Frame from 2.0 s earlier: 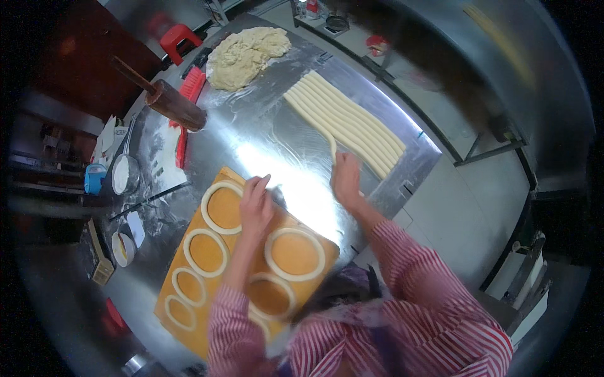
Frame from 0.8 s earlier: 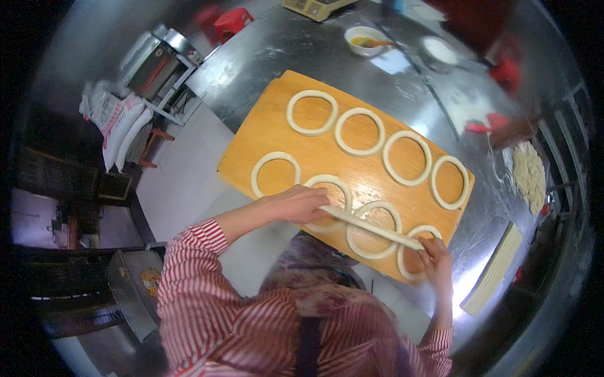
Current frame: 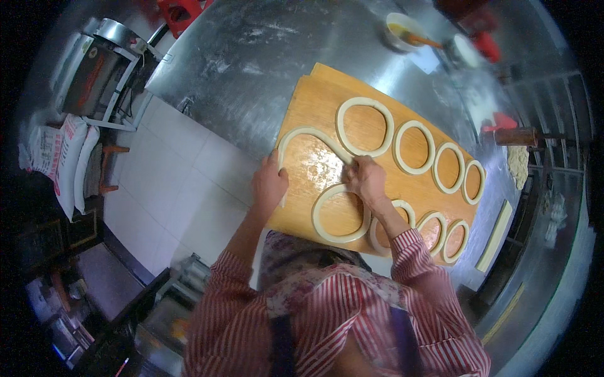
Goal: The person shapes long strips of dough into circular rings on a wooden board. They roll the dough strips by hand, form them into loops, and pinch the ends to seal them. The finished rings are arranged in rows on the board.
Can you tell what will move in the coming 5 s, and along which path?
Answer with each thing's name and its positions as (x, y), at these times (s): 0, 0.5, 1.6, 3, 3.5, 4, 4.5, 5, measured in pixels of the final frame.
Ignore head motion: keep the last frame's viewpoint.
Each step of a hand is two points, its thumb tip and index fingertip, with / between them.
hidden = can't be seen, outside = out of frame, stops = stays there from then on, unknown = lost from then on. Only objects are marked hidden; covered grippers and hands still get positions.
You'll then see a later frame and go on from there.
dough strip / ring: (308, 134) (321, 130) (339, 146) (333, 111) stops
left hand: (285, 169)/(276, 150) (294, 135)/(295, 121) (277, 153)/(291, 155) (327, 113)/(334, 108) (354, 118)/(366, 100) (375, 119)/(388, 107) (379, 122)/(391, 116) (367, 117)/(381, 109)
right hand: (347, 169)/(354, 162) (335, 165)/(341, 167) (301, 194)/(311, 200) (309, 149)/(304, 163) (358, 154)/(368, 170) (372, 154)/(383, 165) (373, 152)/(381, 161) (354, 153)/(368, 164)

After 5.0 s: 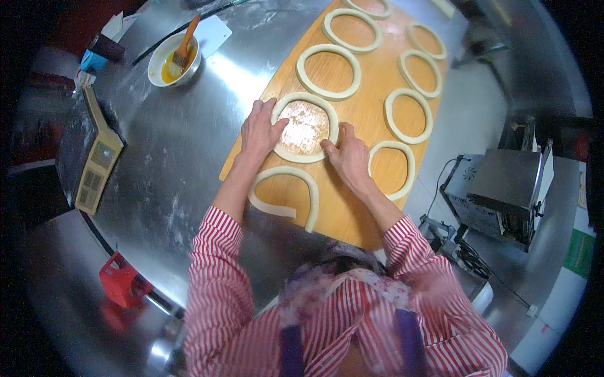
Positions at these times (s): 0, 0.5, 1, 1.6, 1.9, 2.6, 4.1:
dough strip / ring: (283, 172) (281, 171) (274, 169) (270, 170) (276, 162) (269, 165) (270, 168)
left hand: (284, 121)/(274, 100) (264, 152)/(257, 135) (264, 183)/(267, 167) (269, 190)/(266, 177) (271, 163)/(268, 148) (274, 209)/(278, 195) (275, 188)/(279, 181)
right hand: (327, 144)/(339, 129) (310, 195)/(322, 182) (318, 201)/(313, 190) (302, 189)/(308, 178) (305, 173)/(313, 164) (282, 214)/(286, 201) (282, 195)/(286, 187)

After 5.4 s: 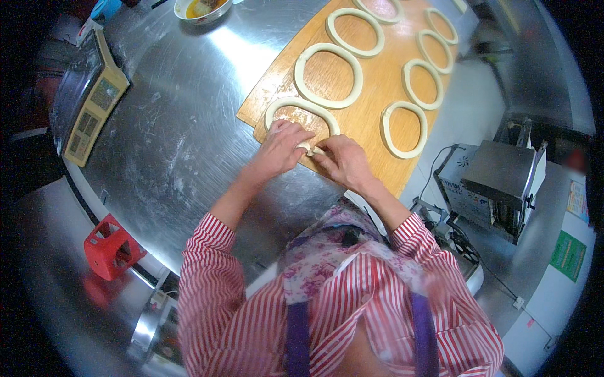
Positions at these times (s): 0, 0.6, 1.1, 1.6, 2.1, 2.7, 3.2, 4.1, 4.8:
dough strip / ring: (302, 109) (322, 125) (358, 145) (356, 147) stops
left hand: (304, 151)/(310, 139) (323, 151)/(320, 146) (350, 175)/(349, 167) (354, 171)/(354, 164) (353, 174)/(352, 169) (343, 172)/(353, 158) (349, 178)/(350, 167) (347, 178)/(350, 169) (350, 172)/(362, 157)
right hand: (320, 154)/(322, 146) (342, 160)/(346, 156) (364, 175)/(366, 169) (361, 174)/(363, 170) (358, 176)/(359, 171) (349, 175)/(353, 171) (358, 180)/(362, 171) (355, 183)/(361, 173) (354, 194)/(351, 178)

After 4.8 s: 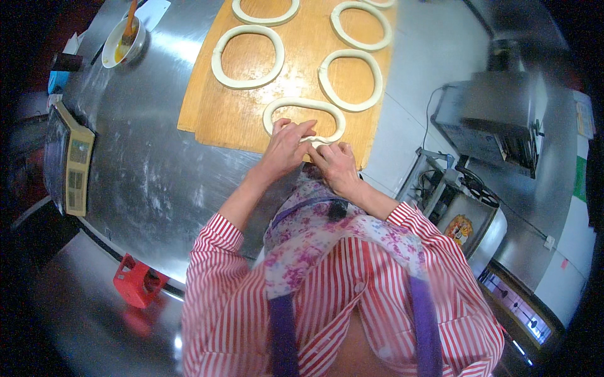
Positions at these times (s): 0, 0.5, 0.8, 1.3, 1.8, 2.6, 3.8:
dough strip / ring: (305, 120) (304, 123) (303, 124) (291, 113) (285, 122) (290, 122) (293, 122)
left hand: (306, 143)/(314, 124) (314, 154)/(317, 143) (291, 117)/(292, 100) (258, 133)/(264, 121) (300, 104)/(307, 90) (282, 103)/(296, 87) (287, 103)/(280, 89)
right hand: (319, 164)/(310, 149) (337, 127)/(350, 120) (332, 127)/(345, 122) (338, 134)/(333, 124) (310, 118)/(318, 106) (317, 157)/(312, 150) (302, 96)/(301, 88)

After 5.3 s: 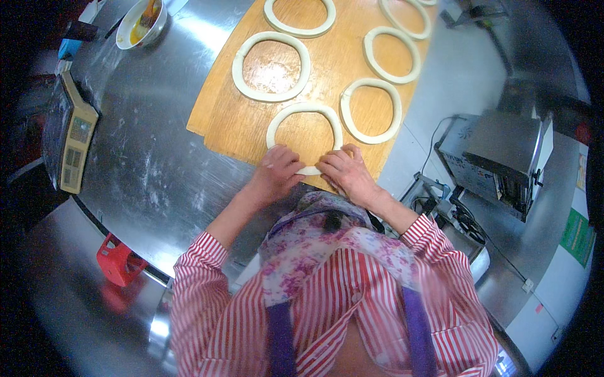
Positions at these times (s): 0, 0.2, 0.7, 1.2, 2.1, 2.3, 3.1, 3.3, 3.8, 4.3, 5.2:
left hand: (302, 178)/(302, 163) (304, 179)/(306, 163) (314, 181)/(316, 166) (306, 162)/(301, 139) (281, 171)/(266, 163) (279, 146)/(254, 142) (305, 201)/(293, 201) (365, 169)/(362, 157) (383, 143)/(378, 131) (371, 131)/(360, 121) (352, 125)/(338, 120)
right hand: (325, 179)/(320, 165) (327, 164)/(325, 153) (323, 142)/(320, 132) (307, 129)/(296, 116) (370, 168)/(368, 167) (364, 167)/(361, 164) (391, 121)/(391, 115) (395, 105)/(395, 95) (373, 91)/(372, 81) (370, 93)/(363, 82) (347, 98)/(335, 94)

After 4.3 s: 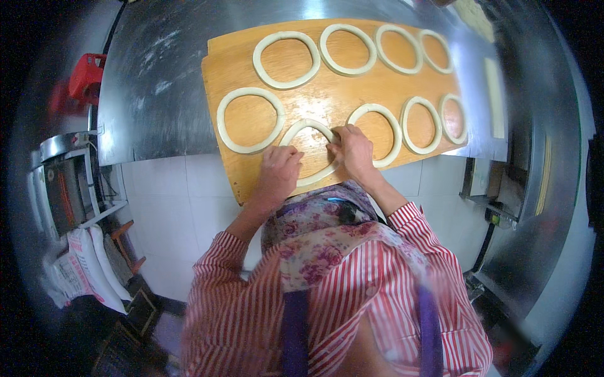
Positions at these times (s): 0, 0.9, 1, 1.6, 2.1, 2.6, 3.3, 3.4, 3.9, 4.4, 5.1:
dough strip / ring: (250, 120) (250, 120) (250, 120) (250, 120) (250, 120) (250, 120) (250, 120) (250, 120) (250, 120) (250, 120) (237, 103)
wooden board: (344, 96) (344, 96) (344, 96) (344, 96) (344, 96) (344, 96) (344, 96) (344, 96) (350, 94) (346, 91) (353, 85)
left hand: (302, 169)/(301, 153) (293, 151)/(287, 135) (301, 142)/(297, 128) (308, 134)/(308, 118) (314, 158)/(314, 139) (310, 192)/(313, 178) (295, 182)/(293, 166) (292, 178)/(291, 163) (229, 180)/(222, 172) (217, 169)/(212, 168) (202, 161)/(204, 130)
right hand: (332, 146)/(335, 134) (311, 132)/(307, 120) (314, 131)/(310, 120) (324, 133)/(316, 119) (329, 140)/(322, 117) (326, 165)/(319, 147) (335, 166)/(335, 158) (337, 162)/(335, 154) (380, 187)/(381, 183) (398, 161)/(394, 161) (414, 155)/(422, 136)

